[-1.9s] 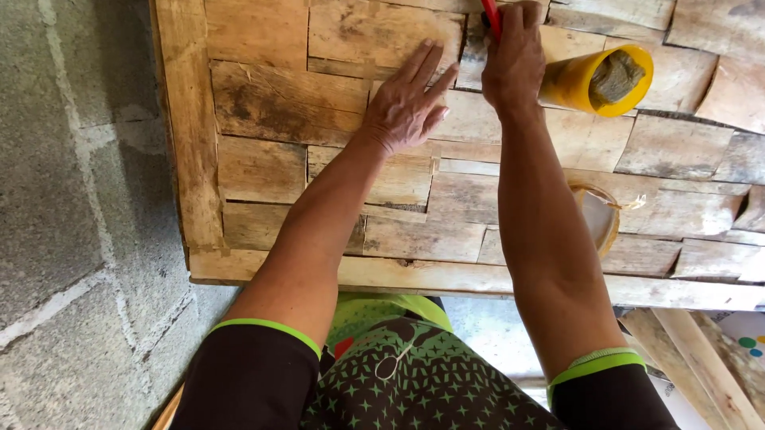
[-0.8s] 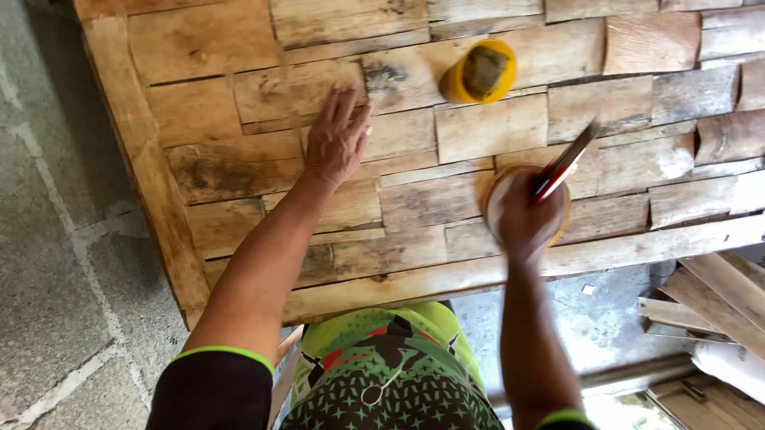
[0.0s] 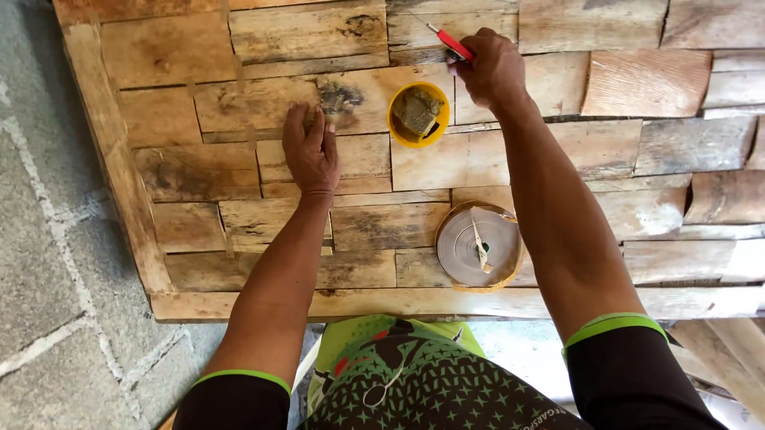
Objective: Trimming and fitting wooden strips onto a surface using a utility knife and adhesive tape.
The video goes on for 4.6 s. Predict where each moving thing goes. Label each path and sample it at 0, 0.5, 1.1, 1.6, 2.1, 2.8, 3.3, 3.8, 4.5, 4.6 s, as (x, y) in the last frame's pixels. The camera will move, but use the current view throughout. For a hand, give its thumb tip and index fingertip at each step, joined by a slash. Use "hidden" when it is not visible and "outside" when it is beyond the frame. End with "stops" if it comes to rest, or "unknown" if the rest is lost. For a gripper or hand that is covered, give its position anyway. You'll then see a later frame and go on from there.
red utility knife: (453, 44) (460, 54) (478, 58) (503, 47) (526, 109) (513, 113) stops
strip of brown tape: hidden hidden hidden hidden hidden hidden (445, 264) (460, 279) (454, 281) (453, 284)
left hand: (330, 124)/(321, 107) (331, 119)/(323, 102) (329, 124)/(321, 103) (332, 122)/(308, 102) (342, 121)/(300, 96) (332, 284)/(318, 263) (450, 286)/(456, 272) (455, 261)/(460, 261) (462, 275)/(454, 267) (450, 278)/(448, 271)
right hand: (449, 63)/(454, 57) (453, 65)/(458, 63) (451, 71)/(448, 66) (456, 74)/(461, 64) (509, 132)/(520, 120) (462, 246)/(480, 237) (465, 277)/(459, 273) (478, 317)/(470, 315) (462, 292)/(463, 289) (469, 288)/(469, 289)

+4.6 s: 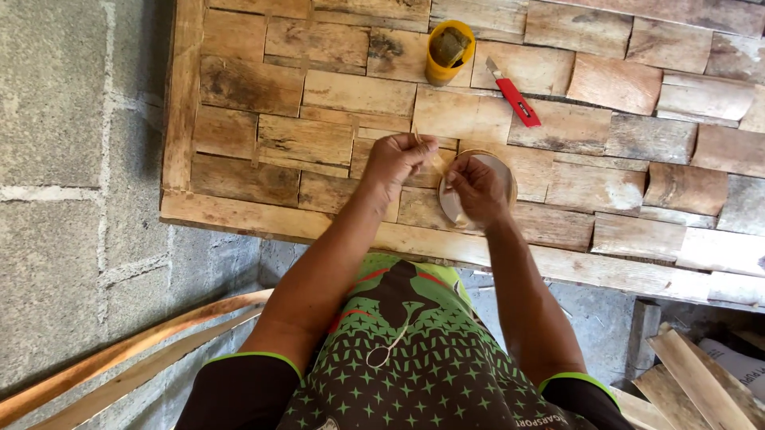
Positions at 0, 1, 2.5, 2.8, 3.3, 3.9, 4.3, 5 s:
red utility knife: (515, 98) (515, 98) (529, 132) (510, 142) (503, 143) (541, 136) (542, 130) (542, 144)
strip of brown tape: (436, 161) (457, 158) (445, 135) (462, 138) (470, 141) (463, 167) (463, 165) (456, 142)
left hand: (434, 144)/(433, 145) (445, 170)/(453, 163) (449, 134)/(449, 112) (465, 136)/(466, 105) (474, 140)/(470, 109) (472, 158)/(466, 133) (470, 142)/(464, 129) (457, 118)/(444, 109)
right hand: (450, 172)/(450, 174) (455, 171)/(457, 172) (536, 127)/(543, 124) (525, 136)/(529, 128) (518, 143)/(525, 131) (541, 145)/(554, 134) (545, 142)/(560, 120) (461, 146)/(459, 148)

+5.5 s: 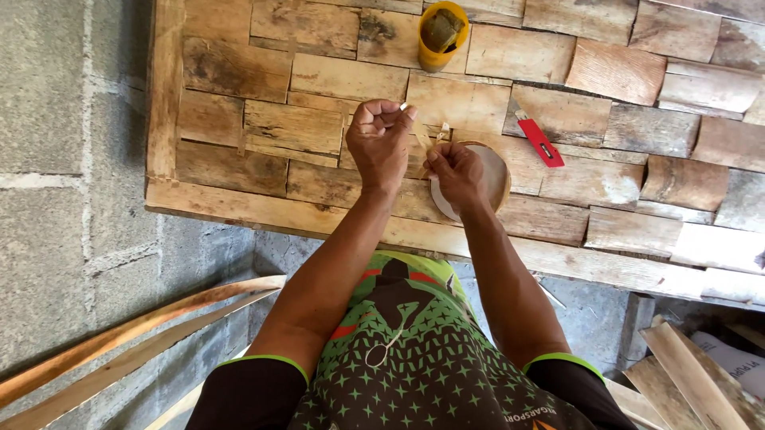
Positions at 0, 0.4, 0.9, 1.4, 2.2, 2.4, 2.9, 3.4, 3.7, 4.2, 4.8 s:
strip of brown tape: (420, 134) (415, 126) (395, 107) (377, 80) (423, 38) (430, 36) (430, 45) (450, 25) (411, 6) outside (440, 34)
left hand: (411, 108)/(397, 107) (394, 90)/(377, 90) (386, 83)/(370, 80) (389, 81)/(368, 70) (426, 39)/(405, 40) (435, 35)/(413, 35) (427, 34)/(410, 27) (412, 28)/(411, 24) (423, 34)/(404, 15) (436, 30)/(415, 27) (427, 25)/(413, 26)
right hand: (431, 151)/(431, 157) (434, 154)/(434, 162) (440, 146)/(457, 137) (425, 133)/(426, 126) (434, 46)/(435, 59) (433, 45)/(435, 62) (438, 73)/(441, 83) (457, 41)/(462, 51) (437, 33)/(438, 47) (432, 41)/(438, 55) (471, 82)/(474, 91)

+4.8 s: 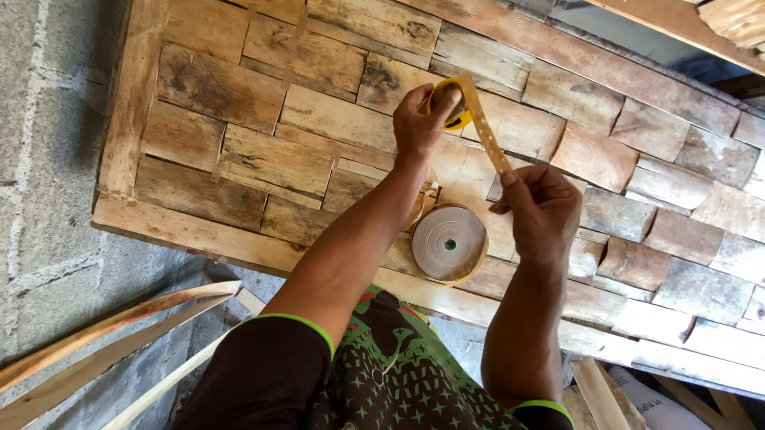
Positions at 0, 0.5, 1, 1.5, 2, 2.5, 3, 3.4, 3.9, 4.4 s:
strip of brown tape: (483, 124) (459, 124) (447, 111) (448, 112) (435, 125) (449, 109) (431, 127) (357, 168) (282, 198) (208, 226)
left hand: (454, 97)/(433, 89) (447, 145)/(449, 106) (433, 113)/(428, 118) (430, 120)/(428, 126) (419, 133)/(417, 140) (430, 114)/(429, 121) (407, 145)/(407, 148) (335, 190)/(337, 191) (264, 219)/(267, 219) (223, 243)/(219, 227)
right hand: (507, 176)/(505, 182) (472, 129)/(475, 136) (487, 100)/(501, 93) (442, 107)/(458, 103) (454, 101)/(466, 96) (475, 102)/(484, 89) (470, 91)/(483, 86) (404, 147)/(401, 148) (297, 185)/(302, 183) (202, 223)/(204, 221)

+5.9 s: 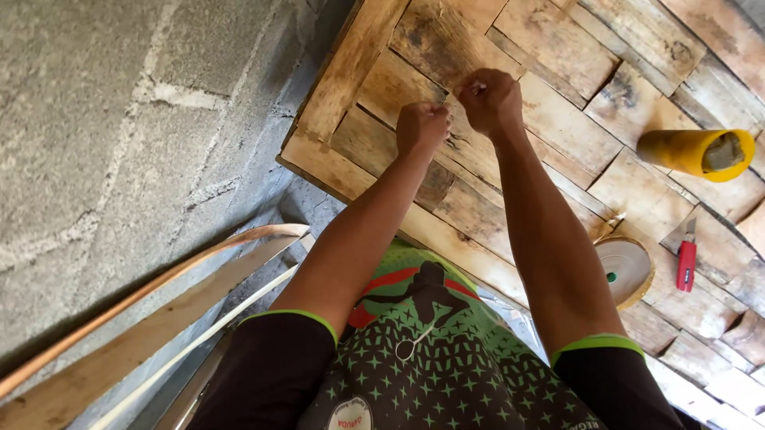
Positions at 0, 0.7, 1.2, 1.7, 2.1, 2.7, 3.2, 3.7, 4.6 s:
red utility knife: (686, 262) (686, 262) (686, 262) (686, 262) (686, 262) (686, 262) (686, 262) (660, 260) (519, 162)
strip of brown tape: (449, 100) (450, 98) (450, 97) (447, 100) (447, 102) (441, 118) (428, 125) (416, 130) (417, 124)
left hand: (451, 103)/(450, 117) (446, 106)/(448, 116) (451, 101)/(444, 118) (446, 109)/(445, 118) (444, 109)/(445, 116) (452, 105)/(444, 115) (435, 106)/(435, 116) (427, 109)/(431, 117) (425, 104)/(427, 114)
right hand: (458, 88)/(463, 88) (460, 89)/(459, 87) (459, 92)/(460, 91) (455, 88)/(466, 85) (454, 89)/(471, 89) (448, 104)/(471, 84) (471, 120)/(485, 100) (678, 276)/(709, 269) (512, 179)/(521, 157)

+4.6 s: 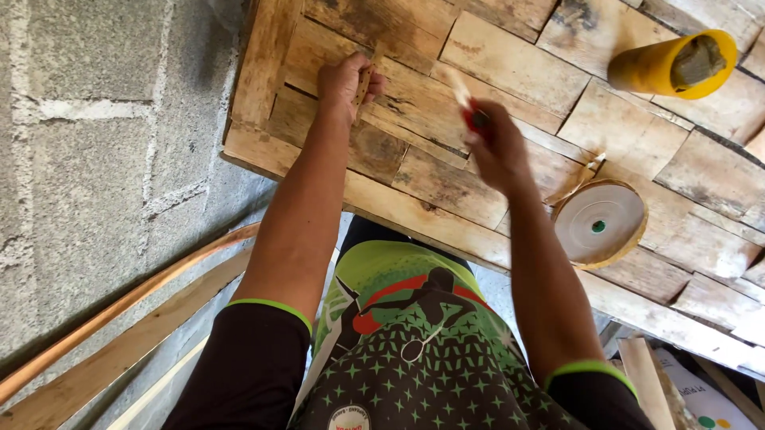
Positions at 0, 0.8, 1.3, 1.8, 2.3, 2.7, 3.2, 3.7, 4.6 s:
red utility knife: (471, 111) (395, 70) (397, 71) (421, 71) (527, 93) (529, 111) stops
strip of brown tape: (363, 84) (366, 85) (366, 83) (364, 81) (334, 84) (301, 131) (291, 150) (393, 108) (379, 89)
left hand: (367, 58)/(373, 70) (370, 54)/(376, 64) (370, 55)/(377, 63) (365, 51)/(373, 63) (311, 38)/(340, 54) (265, 108)/(292, 106) (283, 135)/(289, 128) (367, 82)/(401, 102) outside/(378, 21)
right hand: (467, 132)/(473, 104) (407, 92)/(408, 66) (408, 92)/(410, 71) (428, 92)/(432, 73) (521, 114)/(542, 96) outside/(391, 11) outside (419, 85)/(412, 79) (406, 89)/(412, 90)

